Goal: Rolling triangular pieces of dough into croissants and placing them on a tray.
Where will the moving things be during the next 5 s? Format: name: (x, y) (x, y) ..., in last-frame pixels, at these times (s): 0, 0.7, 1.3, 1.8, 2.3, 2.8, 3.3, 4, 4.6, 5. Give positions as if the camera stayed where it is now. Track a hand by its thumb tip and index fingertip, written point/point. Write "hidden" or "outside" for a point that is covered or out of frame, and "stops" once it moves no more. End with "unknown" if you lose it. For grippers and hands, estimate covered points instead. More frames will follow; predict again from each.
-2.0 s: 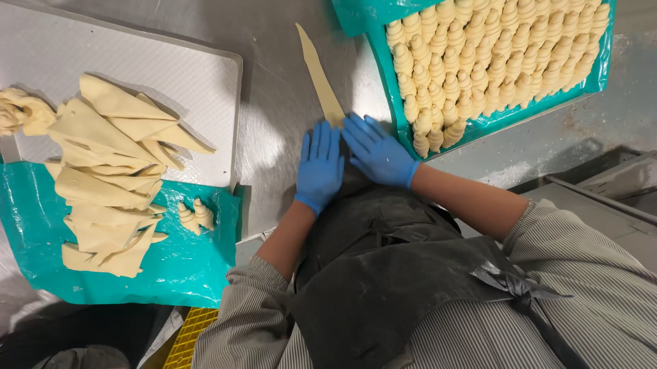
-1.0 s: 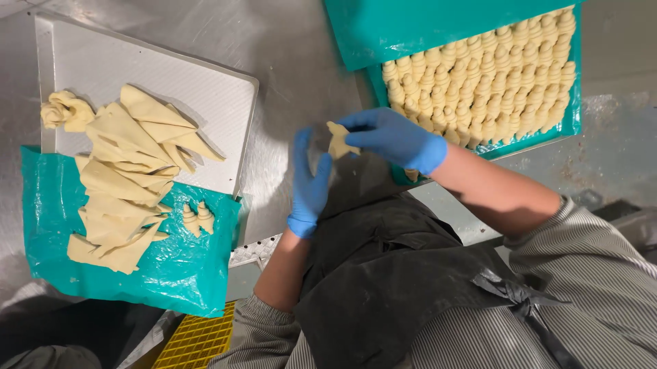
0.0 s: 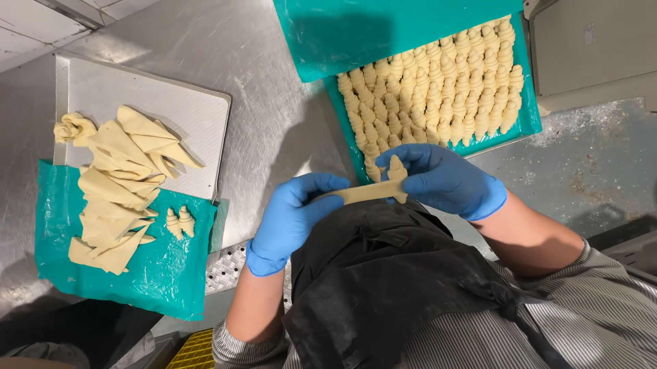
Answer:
dough triangle rolled into a croissant: (386, 188) (405, 177) (412, 166) (391, 162) outside hidden hidden hidden hidden hidden
dough triangle rolled into a croissant: hidden hidden hidden hidden hidden hidden hidden hidden (191, 86) (321, 144)
dough triangle rolled into a croissant: hidden hidden hidden hidden hidden hidden hidden hidden (191, 86) (321, 144)
left hand: (340, 199)/(345, 184) (358, 190)/(361, 175) (374, 177)/(376, 167) (368, 166)/(372, 153) (302, 181)/(301, 166) (282, 189)/(282, 177) (153, 119)/(121, 105) (132, 106)/(130, 107) (177, 99)/(176, 92) (305, 141)/(299, 130)
right hand: (405, 189)/(380, 166) (425, 180)/(399, 159) (425, 169)/(399, 149) (403, 158)/(380, 146) outside outside unknown

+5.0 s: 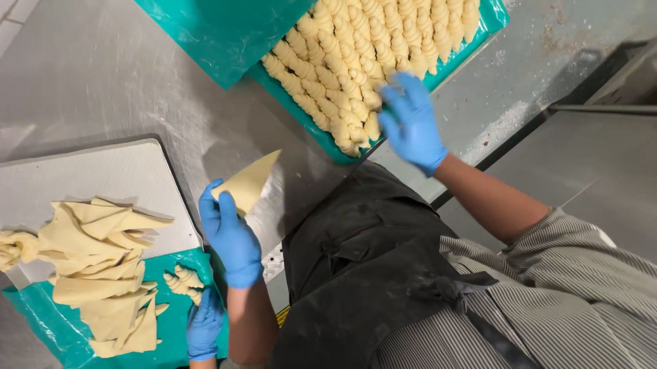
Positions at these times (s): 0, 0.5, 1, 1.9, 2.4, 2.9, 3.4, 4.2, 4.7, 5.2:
dough triangle rolled into a croissant: (246, 182) (218, 185) (221, 186) (248, 200) (264, 163) (242, 181) (288, 190) (243, 143) (243, 149) (254, 152)
dough triangle rolled into a croissant: (246, 182) (218, 185) (223, 184) (255, 194) (241, 199) (208, 201) stops
left hand: (225, 194)/(215, 182) (355, 145)/(342, 106) (207, 199)/(181, 191) (261, 210)/(250, 192) (223, 218)/(226, 205) (247, 184)/(253, 162) (259, 199)/(248, 185) (327, 196)/(303, 162) (313, 193)/(297, 167) (290, 183)/(284, 178)
right hand: (378, 119)/(380, 91) (375, 125)/(373, 90) (367, 134)/(362, 113) (272, 215)/(260, 190) (285, 159)/(282, 153) (273, 200)/(261, 182) (279, 171)/(277, 165) (208, 122)/(207, 115) (203, 111)/(196, 102) (299, 172)/(293, 169)

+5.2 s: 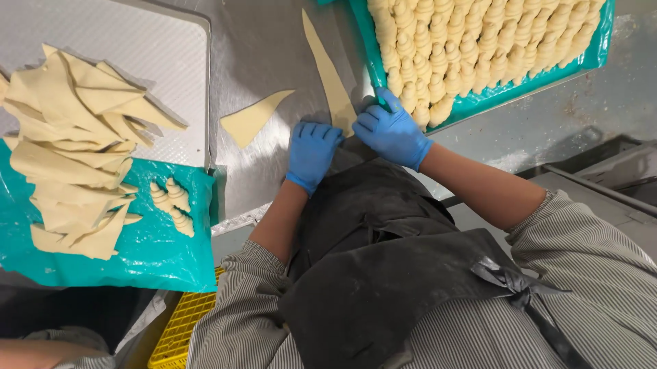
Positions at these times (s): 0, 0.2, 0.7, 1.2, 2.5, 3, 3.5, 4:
dough triangle rolled into a croissant: (334, 90) (338, 89) (334, 85) (335, 88) (324, 128) (403, 175) (448, 175) (461, 170)
left hand: (341, 141)/(338, 133) (346, 161)/(343, 136) (342, 154)/(342, 127) (335, 146)/(342, 126) (315, 161)/(290, 132) (349, 206)/(357, 185) (368, 199)/(371, 179) (402, 182)/(406, 165)
right hand: (366, 132)/(362, 126) (366, 160)/(352, 137) (360, 153)/(350, 126) (361, 137)/(350, 122) (328, 131)/(318, 113) (438, 168)/(404, 144) (479, 182)/(438, 147) (498, 175)/(449, 143)

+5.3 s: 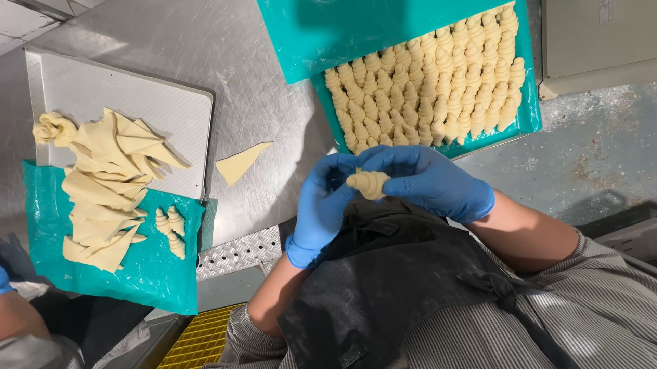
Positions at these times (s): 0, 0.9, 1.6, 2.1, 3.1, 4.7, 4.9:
dough triangle rolled into a croissant: (369, 183) (367, 162) hidden hidden hidden hidden hidden
dough triangle rolled into a croissant: (239, 164) (239, 164) (239, 164) (243, 153) (305, 176) (297, 134) (292, 134)
left hand: (354, 181)/(352, 163) (349, 179)/(348, 157) (276, 192)/(262, 172) (233, 166)/(208, 150) (282, 190)/(277, 176) (326, 209)/(318, 174) (322, 205)/(314, 174)
right hand: (384, 188)/(363, 174) (395, 164)/(393, 140) outside unknown

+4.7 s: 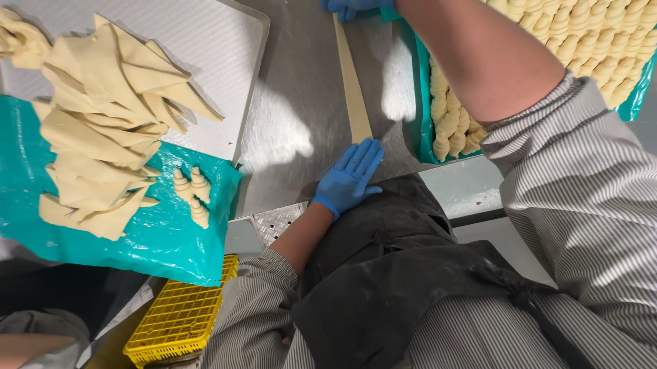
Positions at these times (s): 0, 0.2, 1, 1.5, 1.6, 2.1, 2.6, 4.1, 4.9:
dough triangle rolled into a croissant: (354, 94) (349, 95) (354, 97) (351, 98) (356, 107) (361, 137) (435, 189) (519, 174) (516, 156)
left hand: (382, 188)/(380, 149) (378, 183)/(376, 147) (363, 173)/(363, 147) (353, 155)/(347, 125) (346, 157)/(335, 126) (343, 162)/(324, 133) (382, 212)/(391, 183) (461, 179)/(465, 163) (477, 167)/(479, 156)

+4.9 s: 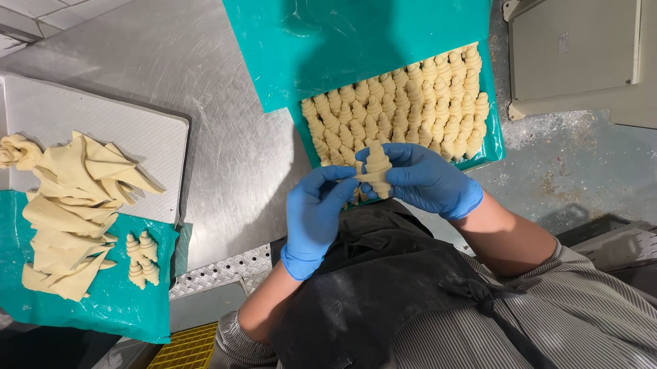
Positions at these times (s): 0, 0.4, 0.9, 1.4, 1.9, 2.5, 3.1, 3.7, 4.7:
dough triangle rolled into a croissant: (377, 171) (359, 146) hidden hidden hidden hidden hidden hidden hidden
small rolled raw croissant: (137, 274) (137, 274) (137, 274) (132, 278) (121, 285) (400, 162) (385, 178) (401, 170) (401, 170)
small rolled raw croissant: (133, 248) (133, 248) (133, 248) (133, 248) (133, 248) (133, 248) (133, 248) (157, 226) (437, 146)
left hand: (350, 183)/(351, 175) (328, 174)/(322, 155) (258, 232)/(258, 217) (151, 275)/(128, 277) (151, 273)/(134, 266) (371, 179)/(386, 156) (135, 240)/(103, 254) (154, 234)/(144, 238) (320, 178)/(300, 154)
right hand: (389, 174)/(364, 154) (371, 139)/(353, 126) unknown

